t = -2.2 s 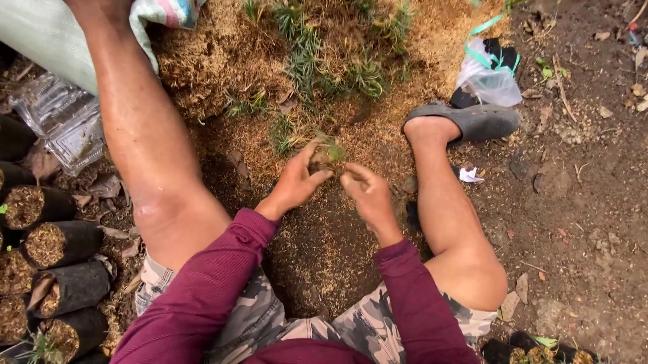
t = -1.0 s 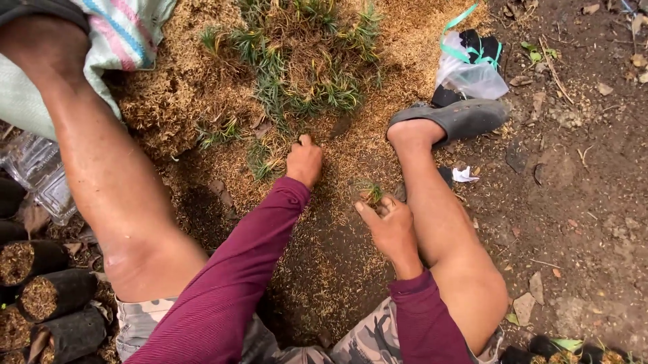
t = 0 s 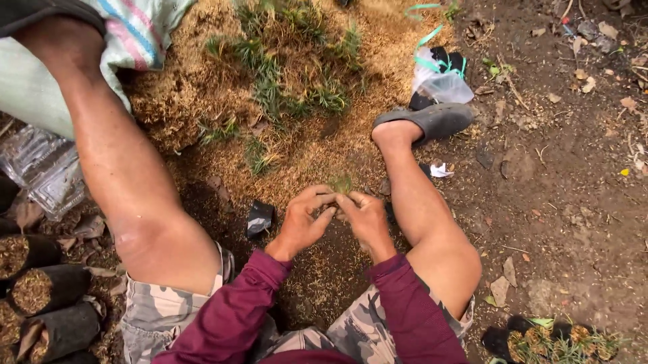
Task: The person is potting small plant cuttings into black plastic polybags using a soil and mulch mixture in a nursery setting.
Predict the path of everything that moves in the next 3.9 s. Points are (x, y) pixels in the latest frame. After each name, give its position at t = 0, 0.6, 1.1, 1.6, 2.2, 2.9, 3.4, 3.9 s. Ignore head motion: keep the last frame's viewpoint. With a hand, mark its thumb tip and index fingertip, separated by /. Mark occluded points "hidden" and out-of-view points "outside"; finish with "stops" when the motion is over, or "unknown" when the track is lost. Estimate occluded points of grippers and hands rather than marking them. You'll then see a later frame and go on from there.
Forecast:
small green plant cutting: (341, 188) (373, 185) (374, 185) (334, 205) (337, 200) (328, 207) (305, 237) (305, 237)
small black plastic polybag: (260, 218) (275, 213) (287, 208) (313, 201) (316, 208) (291, 166) (294, 164) (304, 176)
left hand: (331, 207)/(336, 196) (270, 197)/(266, 196) (269, 202)/(264, 195) (301, 204)/(303, 201) (304, 210)/(308, 210) (286, 167)/(287, 166) (287, 173)/(297, 163) (289, 190)/(301, 177)
right hand: (334, 195)/(345, 193) (363, 193)/(362, 192) (362, 197)/(360, 194) (332, 218)/(328, 206) (335, 212)/(335, 205) (326, 214)/(328, 216) (314, 174)/(328, 165) (323, 178)/(314, 162)

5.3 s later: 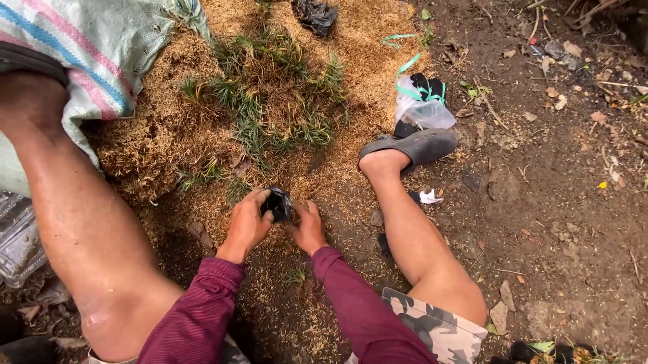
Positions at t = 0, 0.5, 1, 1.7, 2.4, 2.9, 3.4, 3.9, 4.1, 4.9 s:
small black plastic polybag: (276, 205) (286, 220) (298, 226) (279, 209) (293, 221) (305, 233) (292, 213) (298, 226) (295, 228) (298, 237)
left hand: (265, 216)/(270, 195) (282, 220)/(287, 203) (286, 244)/(302, 213) (276, 229)/(271, 198) (295, 221)/(299, 206) (300, 247)/(304, 221) (293, 229)/(289, 197) (290, 237)/(291, 212) (289, 238)/(289, 212) (282, 242)/(288, 240)
right hand: (285, 228)/(291, 205) (306, 210)/(305, 206) (299, 232)/(308, 212) (280, 260)/(310, 223) (303, 219)/(306, 203) (309, 229)/(308, 218) (278, 264)/(283, 238) (307, 239)/(307, 228) (300, 223)/(307, 210) (305, 231)/(306, 224)

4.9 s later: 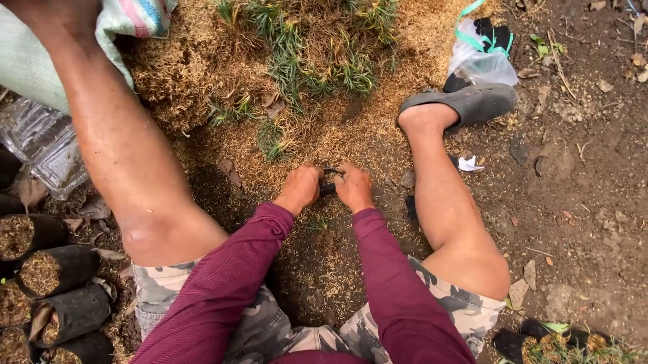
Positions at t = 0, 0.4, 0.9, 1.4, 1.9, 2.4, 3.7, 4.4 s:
left hand: (311, 185)/(317, 184) (315, 183)/(322, 179) (318, 188)/(330, 180) (323, 181)/(327, 181) (316, 176)/(323, 168) (311, 163)/(315, 158) (322, 188)/(317, 194) (306, 179)/(307, 181)
right hand: (337, 177)/(338, 170) (332, 184)/(336, 179) (339, 179)/(338, 172) (342, 176)/(337, 169) (323, 204)/(336, 197) (288, 211)/(295, 204) (344, 190)/(331, 171) (354, 153)/(370, 138)

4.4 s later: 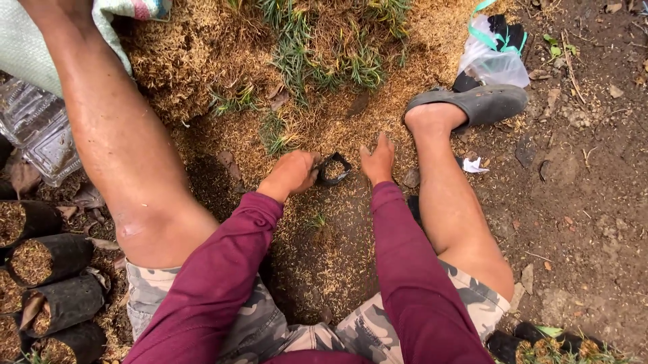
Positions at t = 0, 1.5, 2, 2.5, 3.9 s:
small green plant cutting: (319, 223) (319, 223) (319, 223) (319, 223) (384, 192)
left hand: (310, 172)/(311, 174) (324, 180)/(322, 180) (321, 192)/(321, 186) (322, 188)/(319, 182) (365, 203)/(371, 188)
right hand: (361, 148)/(378, 133) (339, 168)/(350, 160) (340, 165)/(343, 161) (344, 194)/(352, 195) (367, 190)/(374, 180)

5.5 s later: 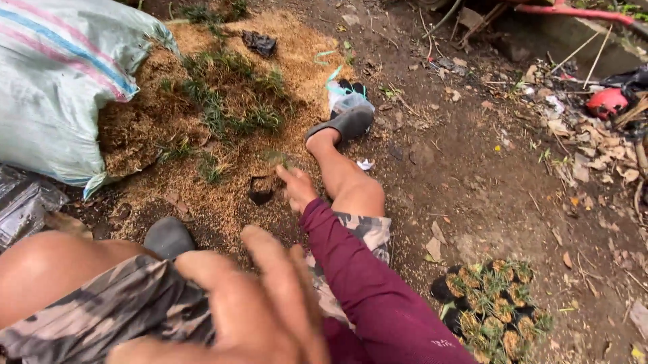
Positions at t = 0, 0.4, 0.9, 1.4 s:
small green plant cutting: (278, 162) (329, 138) (336, 105) (327, 110)
left hand: (99, 288)/(64, 284) (175, 236)/(165, 215) (251, 162)/(243, 163) (226, 160)/(223, 159)
right hand: (280, 169)/(283, 173) (328, 142)/(341, 144) (330, 110)/(336, 113) (320, 117)/(325, 126)

